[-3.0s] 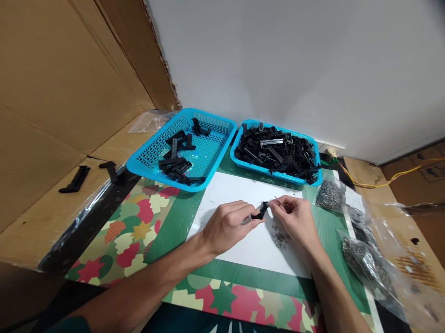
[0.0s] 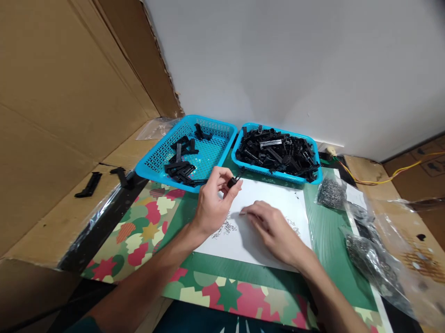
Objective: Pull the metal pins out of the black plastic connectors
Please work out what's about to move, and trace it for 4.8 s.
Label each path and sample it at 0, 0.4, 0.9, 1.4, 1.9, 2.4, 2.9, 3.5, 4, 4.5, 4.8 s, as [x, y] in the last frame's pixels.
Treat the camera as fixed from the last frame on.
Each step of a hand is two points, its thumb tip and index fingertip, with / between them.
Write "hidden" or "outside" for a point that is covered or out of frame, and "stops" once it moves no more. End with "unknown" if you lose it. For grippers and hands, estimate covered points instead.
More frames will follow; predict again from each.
black plastic connector: [232, 182] [236, 188] [242, 182] [243, 183] [256, 194] [258, 188] [260, 194] [263, 198] [264, 205] [269, 202] [263, 204]
thin metal pick tool: [245, 214] [239, 226] [240, 224] [255, 212] [258, 193] [270, 217] [263, 226] [265, 220] [268, 213] [270, 216] [267, 214]
left hand: [242, 182]/[233, 182] [242, 189]/[247, 186] [241, 194]/[252, 187] [240, 195]/[251, 190] [256, 204]/[258, 209] [252, 196]/[261, 203] [257, 206]/[261, 191] [258, 207]/[269, 195] [256, 198]/[269, 205] [258, 208]/[258, 201] [255, 209]/[258, 206]
right hand: [250, 215]/[240, 217] [238, 228]/[236, 232] [238, 228]/[237, 232] [250, 212]/[253, 217] [260, 202]/[260, 207] [267, 208]/[263, 210] [265, 210]/[258, 216] [265, 210]/[259, 214] [268, 211]/[260, 205] [275, 206]/[263, 205] [267, 208]/[260, 205]

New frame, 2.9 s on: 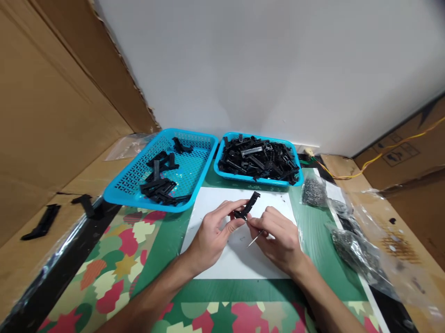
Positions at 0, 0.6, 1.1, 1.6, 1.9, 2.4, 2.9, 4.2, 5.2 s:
black plastic connector: [248, 206] [252, 210] [253, 217] [258, 214] [253, 216] [252, 217] [252, 217] [251, 217] [249, 223]
thin metal pick tool: [254, 240] [256, 233] [258, 226] [261, 228] [258, 226] [253, 227] [256, 225] [264, 210] [261, 206]
left hand: [246, 219]/[249, 203] [247, 221]/[257, 206] [244, 212]/[258, 216] [248, 221]/[246, 214] [245, 222]/[247, 219] [248, 227]/[250, 224] [247, 228]/[250, 227] [247, 225]/[249, 224] [248, 226]/[248, 230]
right hand: [254, 223]/[248, 231] [255, 223]/[249, 228] [258, 223]/[249, 218] [265, 217]/[253, 217] [257, 219]/[250, 217] [252, 223]/[247, 225] [254, 227]/[251, 229] [263, 209]/[257, 209] [252, 213]/[250, 220]

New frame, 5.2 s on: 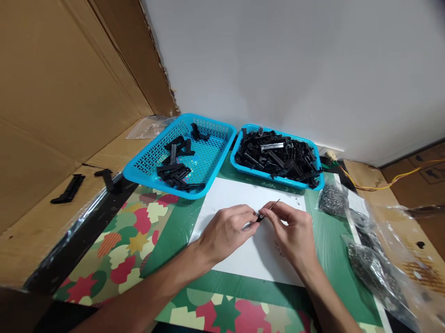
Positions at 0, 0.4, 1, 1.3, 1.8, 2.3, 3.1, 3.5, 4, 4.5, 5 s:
black plastic connector: [259, 218] [254, 217] [257, 218] [255, 217] [236, 167] [239, 129] hidden hidden hidden hidden hidden
black plastic connector: hidden hidden hidden hidden hidden hidden hidden hidden [173, 142] [252, 203] [251, 214]
thin metal pick tool: [275, 203] [268, 207] [274, 205] [270, 205] [305, 199] [285, 205] [277, 205] [273, 203] [247, 229] [245, 231] [264, 221]
left hand: [257, 222]/[257, 226] [252, 222]/[257, 223] [256, 221]/[258, 224] [254, 221]/[261, 218] [248, 168]/[241, 167] [248, 127]/[244, 127] [181, 176]/[176, 175] [193, 181]/[181, 180] [194, 145]/[187, 146] [250, 206]/[260, 205] [260, 217]/[258, 219]
right hand: [264, 209]/[261, 216] [262, 212]/[256, 219] [264, 210]/[261, 216] [262, 211]/[258, 216] [297, 206]/[287, 200] [283, 212]/[274, 203] [280, 211]/[273, 216] [279, 211]/[270, 212] [249, 234]/[248, 233] [255, 232]/[249, 238] [263, 222]/[263, 214]

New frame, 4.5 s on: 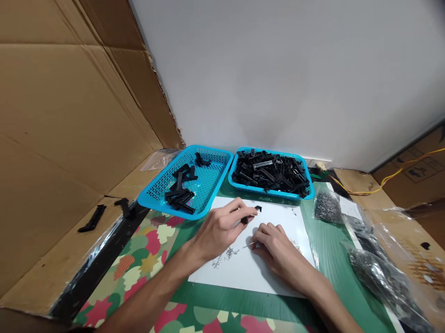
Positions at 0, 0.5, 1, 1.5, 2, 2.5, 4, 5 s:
black plastic connector: [250, 216] [251, 226] [254, 227] [259, 213] [267, 220] [266, 222] [267, 226] [260, 225]
thin metal pick tool: [248, 245] [263, 232] [268, 230] [276, 233] [269, 252] [270, 259] [276, 257] [269, 234]
left hand: [248, 218]/[257, 216] [259, 228]/[259, 231] [261, 229]/[259, 233] [255, 217]/[260, 219] [264, 231]/[267, 223] [263, 239]/[265, 227] [264, 239]/[267, 229] [255, 229]/[260, 222]
right hand: [258, 245]/[252, 251] [261, 233]/[261, 225] [264, 228]/[263, 229] [270, 226]/[267, 229] [268, 237]/[258, 230] [267, 241]/[257, 236] [268, 240]/[261, 239] [270, 228]/[263, 226]

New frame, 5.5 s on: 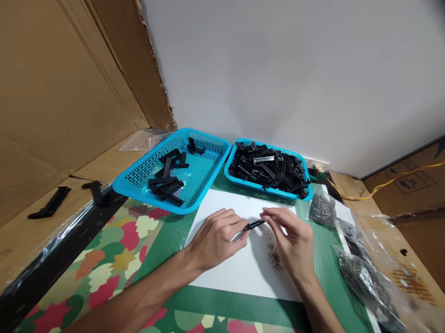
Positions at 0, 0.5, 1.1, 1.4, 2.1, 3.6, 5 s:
black plastic connector: [254, 225] [251, 230] [249, 209] [234, 197] [249, 210] [259, 219] [255, 231]
thin metal pick tool: [268, 215] [267, 213] [294, 203] [257, 225] [271, 228] [263, 229] [270, 227]
left hand: [248, 229]/[250, 229] [250, 232]/[251, 231] [243, 217]/[243, 215] [231, 200]/[228, 199] [249, 217]/[252, 215] [257, 224]/[252, 239] [258, 242]/[261, 241]
right hand: [268, 219]/[262, 214] [258, 218]/[256, 226] [294, 207]/[287, 202] [260, 227]/[253, 227] [273, 233]/[267, 234] [264, 229]/[257, 231] [267, 227]/[265, 232]

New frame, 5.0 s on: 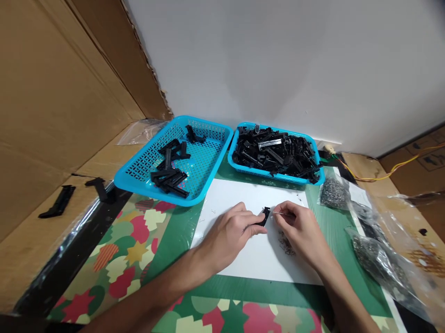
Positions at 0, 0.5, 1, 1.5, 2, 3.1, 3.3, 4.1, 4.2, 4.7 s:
black plastic connector: [263, 217] [263, 219] [263, 217] [263, 215] [263, 216] [311, 144] [296, 146] hidden hidden hidden
black plastic connector: hidden hidden hidden hidden hidden hidden hidden hidden [177, 147] [210, 172]
thin metal pick tool: [277, 213] [276, 215] [278, 211] [282, 202] [281, 201] [314, 142] [302, 145] [239, 234] [239, 235] [261, 217]
left hand: [266, 229]/[269, 227] [264, 227]/[267, 230] [260, 226]/[266, 229] [259, 224]/[266, 225] [259, 224]/[267, 228] [193, 158]/[202, 155] [169, 157]/[174, 158] [183, 149]/[184, 150] [184, 148]/[185, 144] [199, 148]/[201, 163]
right hand: [275, 213]/[273, 218] [272, 211]/[272, 216] [274, 210]/[269, 213] [281, 198]/[278, 204] [273, 197]/[274, 204] [300, 138]/[299, 150] [290, 139]/[287, 145] [238, 239]/[232, 245] [238, 240]/[234, 245] [257, 218]/[256, 221]

